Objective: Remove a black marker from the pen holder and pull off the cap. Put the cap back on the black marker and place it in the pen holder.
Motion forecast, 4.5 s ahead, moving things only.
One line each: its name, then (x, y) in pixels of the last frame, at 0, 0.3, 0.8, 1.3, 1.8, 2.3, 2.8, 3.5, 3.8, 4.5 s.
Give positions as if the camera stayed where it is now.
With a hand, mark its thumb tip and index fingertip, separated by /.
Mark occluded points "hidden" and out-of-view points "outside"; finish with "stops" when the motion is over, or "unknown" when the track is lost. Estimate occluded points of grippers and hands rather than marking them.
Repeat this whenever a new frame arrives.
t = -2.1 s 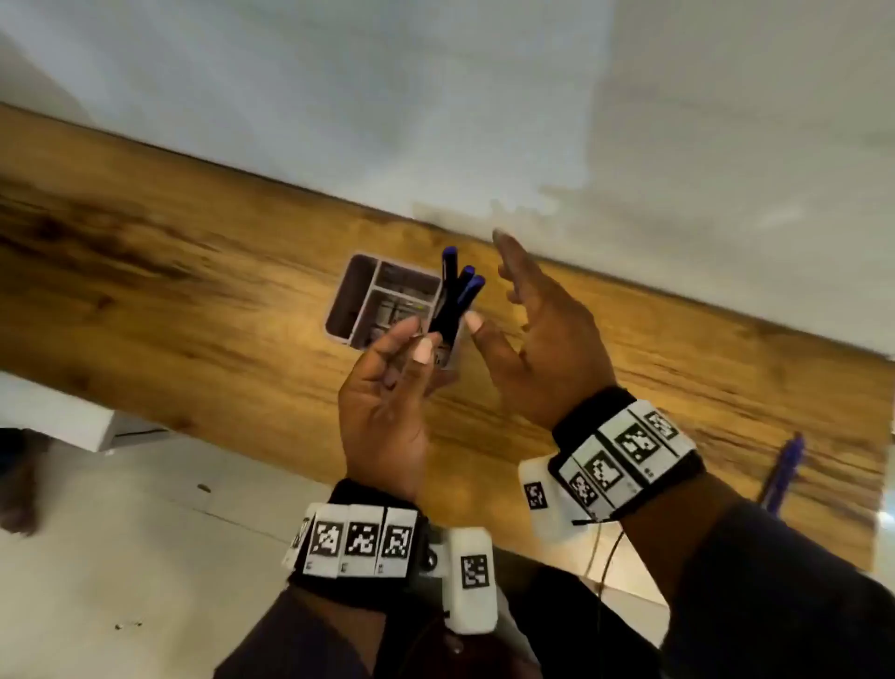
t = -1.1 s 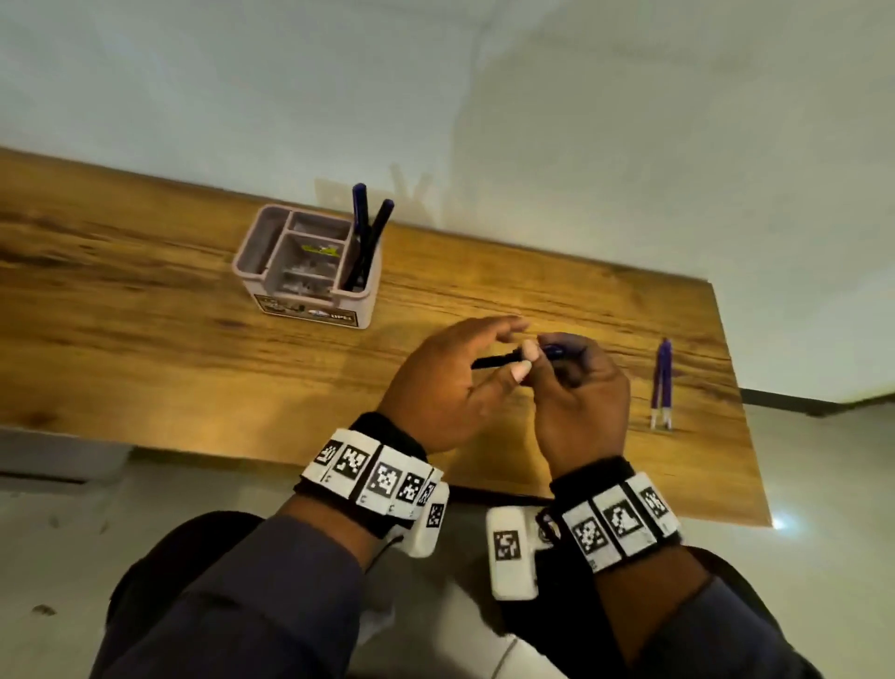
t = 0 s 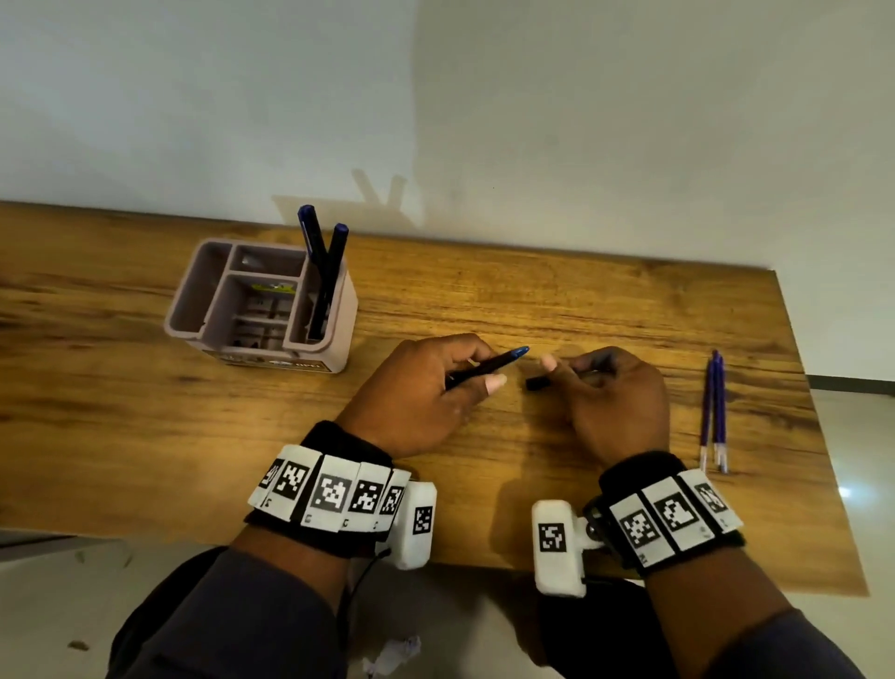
black pen with blue end: (482, 368) (485, 368) (483, 379) (483, 386) (488, 395) (477, 388) (471, 389) (483, 391) (500, 399) (505, 398)
black and blue pen tip section: (512, 356) (517, 357) (541, 373) (534, 382) (551, 387) (617, 386) (551, 396) hidden hidden (550, 394)
thin gray pen refill: hidden hidden hidden hidden hidden (584, 425) (570, 414) (578, 405) (602, 408) (684, 451)
left hand: (504, 378)/(509, 376) (497, 370)/(508, 355) (506, 380)/(507, 390) (505, 394)/(506, 389) (514, 401)/(520, 391) (513, 390)/(527, 391) (508, 392)/(519, 390) (521, 393)/(530, 386) (531, 407)/(550, 374) (533, 404)/(551, 376)
right hand: (548, 350)/(569, 368) (555, 342)/(566, 361) (528, 369)/(534, 372) (524, 385)/(525, 390) (534, 384)/(541, 383) (611, 380)/(624, 378) (559, 394)/(567, 373) (526, 395)/(522, 400) (548, 383)/(547, 396) (637, 386)/(646, 401)

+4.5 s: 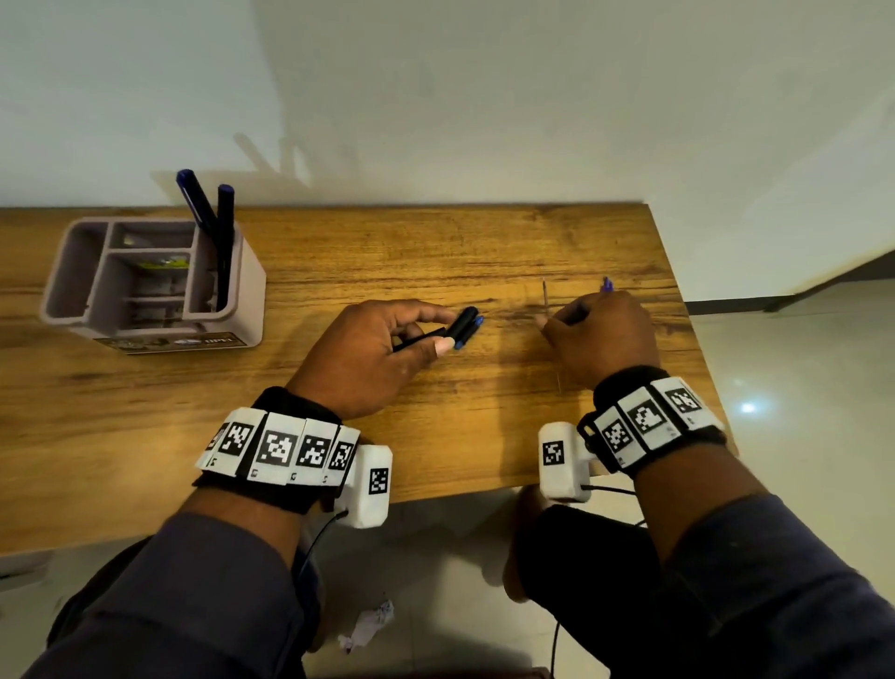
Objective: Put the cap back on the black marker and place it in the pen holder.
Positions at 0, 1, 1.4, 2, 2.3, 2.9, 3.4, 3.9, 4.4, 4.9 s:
black pen with blue end: (420, 339) (424, 336) (421, 336) (367, 376) (373, 423) (395, 381) (373, 385) (352, 365) stops
black and blue pen tip section: (470, 332) (470, 332) (470, 332) (470, 332) (470, 332) (470, 332) (470, 332) (470, 332) (473, 333) (452, 296)
thin gray pen refill: (550, 329) (524, 319) stops
blue pen refill: (608, 284) (608, 284) (610, 301) (447, 375) (476, 496) (484, 306) (462, 386) (385, 356) (350, 346) (372, 345)
left hand: (447, 341)/(460, 313) (452, 337)/(463, 311) (450, 337)/(461, 310) (411, 358)/(435, 323) (408, 414)/(433, 381) (429, 373)/(446, 344) (421, 366)/(436, 327) (389, 346)/(413, 326) (387, 348)/(408, 327) (382, 350)/(404, 328)
right hand: (540, 314)/(550, 327) (598, 328)/(615, 342) (605, 299)/(615, 326) (486, 313)/(476, 319) (478, 361)/(468, 370) (479, 307)/(474, 318) (475, 315)/(481, 311) (471, 352)/(485, 306) (458, 345)/(487, 313) (474, 284)/(481, 272)

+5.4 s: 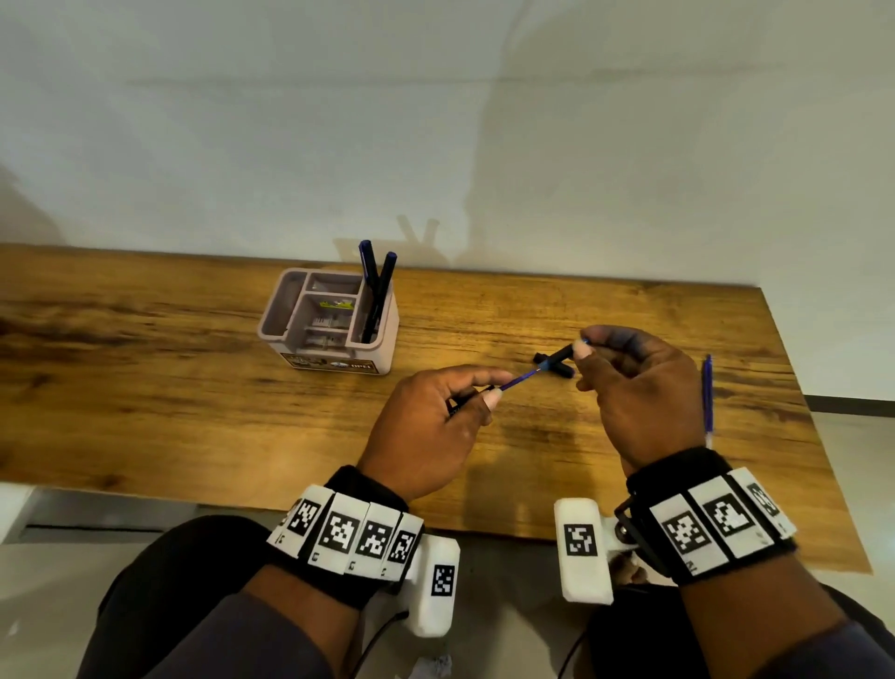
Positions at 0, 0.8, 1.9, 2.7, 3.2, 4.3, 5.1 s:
black pen with blue end: (466, 399) (479, 409) (483, 414) (485, 404) (485, 398) (474, 387) (480, 374)
black pen cap: (554, 367) (554, 367) (554, 367) (554, 367) (552, 369) (546, 364) (495, 348)
black and blue pen tip section: (559, 356) (511, 402) (506, 412) (513, 391) (512, 386) (497, 375) hidden
left hand: (495, 391)/(517, 374) (500, 413)/(511, 386) (501, 417)/(512, 385) (496, 400)/(507, 387) (492, 398)/(507, 381) (481, 387)/(498, 370) (467, 389)/(458, 376)
right hand: (579, 345)/(585, 335) (524, 377)/(529, 398) (505, 393)/(520, 423) (541, 350)/(522, 380) (528, 400)/(558, 357) (528, 366)/(520, 363) (471, 357)/(469, 335)

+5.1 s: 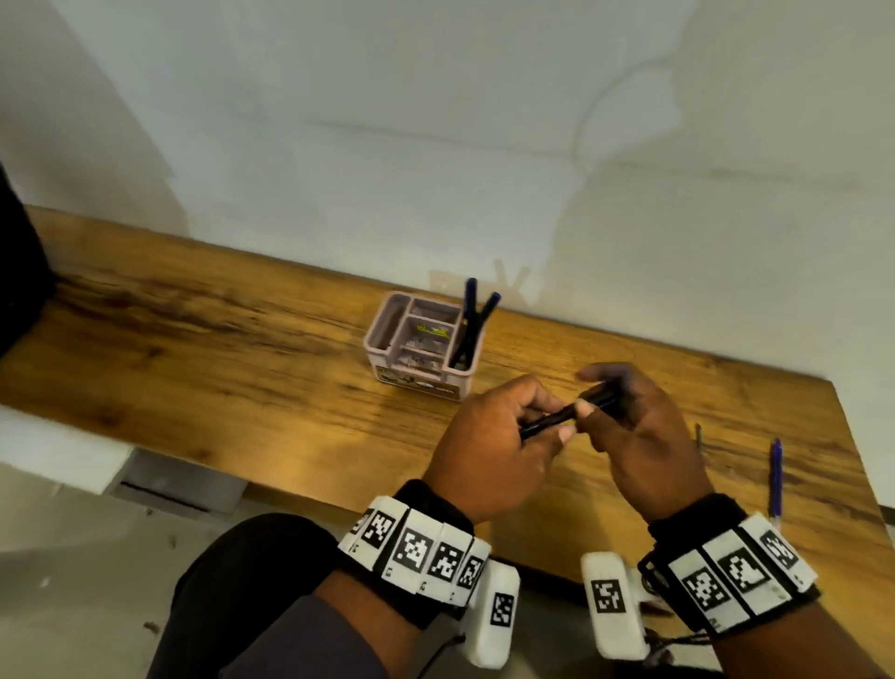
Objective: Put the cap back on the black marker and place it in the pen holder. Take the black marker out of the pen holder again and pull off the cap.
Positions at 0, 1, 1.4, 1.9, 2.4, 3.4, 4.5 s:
black pen with blue end: (557, 417) (397, 319) (384, 325) (398, 299) stops
black pen with blue end: (478, 325) (478, 325) (478, 325) (522, 295) (596, 403) (565, 413) (586, 415)
black pen cap: hidden hidden hidden (554, 277) (638, 399) (617, 435) hidden
black and blue pen tip section: hidden hidden hidden hidden hidden (593, 412) (623, 424)
left hand: (572, 429)/(564, 416) (336, 258)/(340, 266) (340, 264)/(346, 276) (478, 299)/(475, 293) (616, 413)/(623, 398) (583, 416)/(586, 410) (611, 421)/(613, 433)
right hand: (575, 400)/(578, 380) (391, 288)/(384, 264) (467, 276)/(481, 258) (554, 277)/(550, 275) (642, 401)/(636, 395) (620, 426)/(628, 431) (625, 396)/(627, 441)

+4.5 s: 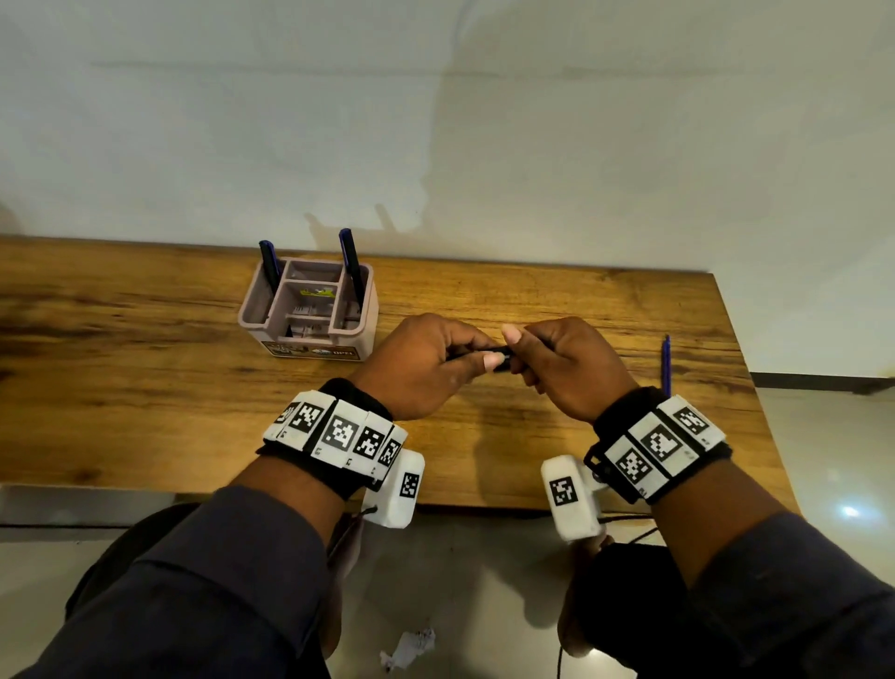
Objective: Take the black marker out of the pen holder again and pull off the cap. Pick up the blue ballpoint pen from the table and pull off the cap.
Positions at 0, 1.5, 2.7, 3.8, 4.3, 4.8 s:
black pen with blue end: (475, 351) (471, 357) (442, 343) (490, 354) (615, 373) (599, 365)
black and blue pen tip section: (508, 353) (510, 354) (516, 369) hidden hidden hidden
clear refill with blue tip: hidden hidden (488, 338) (538, 348) (659, 370) (674, 367)
left hand: (496, 352)/(501, 363) (488, 364)/(504, 344) (472, 343)/(482, 339) (507, 355)/(514, 351) (594, 371)/(617, 316) (581, 368)/(600, 325)
right hand: (505, 325)/(513, 369) (504, 361)/(503, 337) (509, 366)/(525, 363) (501, 372)/(511, 383) (601, 366)/(593, 374) (649, 348)/(648, 350)

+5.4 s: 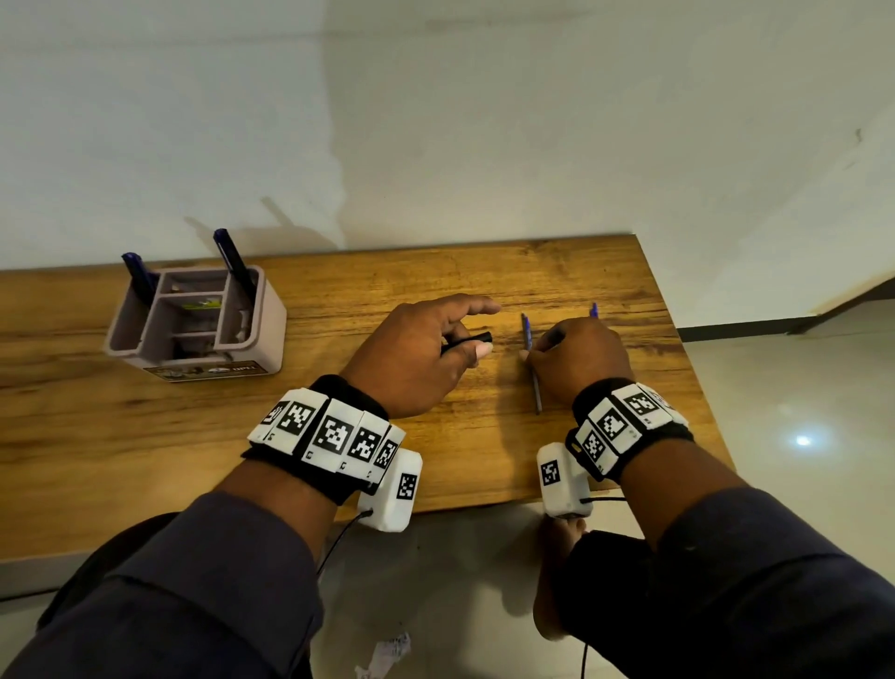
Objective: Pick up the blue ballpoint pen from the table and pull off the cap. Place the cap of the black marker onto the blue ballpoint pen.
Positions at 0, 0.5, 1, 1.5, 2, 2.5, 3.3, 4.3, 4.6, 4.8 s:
black pen with blue end: (468, 340) (468, 341) (444, 351) (306, 397) (301, 434) (349, 404) (328, 387) stops
black and blue pen tip section: hidden hidden hidden hidden hidden (415, 375) (442, 385) (419, 353) (424, 346) (415, 352)
blue pen refill: (594, 311) (594, 311) (584, 321) (366, 351) (367, 401) (388, 390) (337, 376) (339, 385) (330, 382) (329, 383)
left hand: (488, 342)/(504, 302) (490, 342)/(505, 305) (462, 352)/(478, 315) (330, 392)/(346, 380) (328, 427)/(345, 394) (373, 397)/(390, 355) (347, 381)/(367, 354) (345, 386)/(367, 369) (343, 379)/(358, 358) (344, 382)/(358, 366)
right hand: (523, 350)/(535, 354) (585, 353)/(614, 363) (583, 324)/(589, 343) (391, 337)/(381, 345) (383, 372)/(375, 382) (437, 324)/(438, 339) (428, 391)/(431, 384) (405, 351)/(399, 356) (406, 348)/(402, 351) (398, 355)/(396, 362)

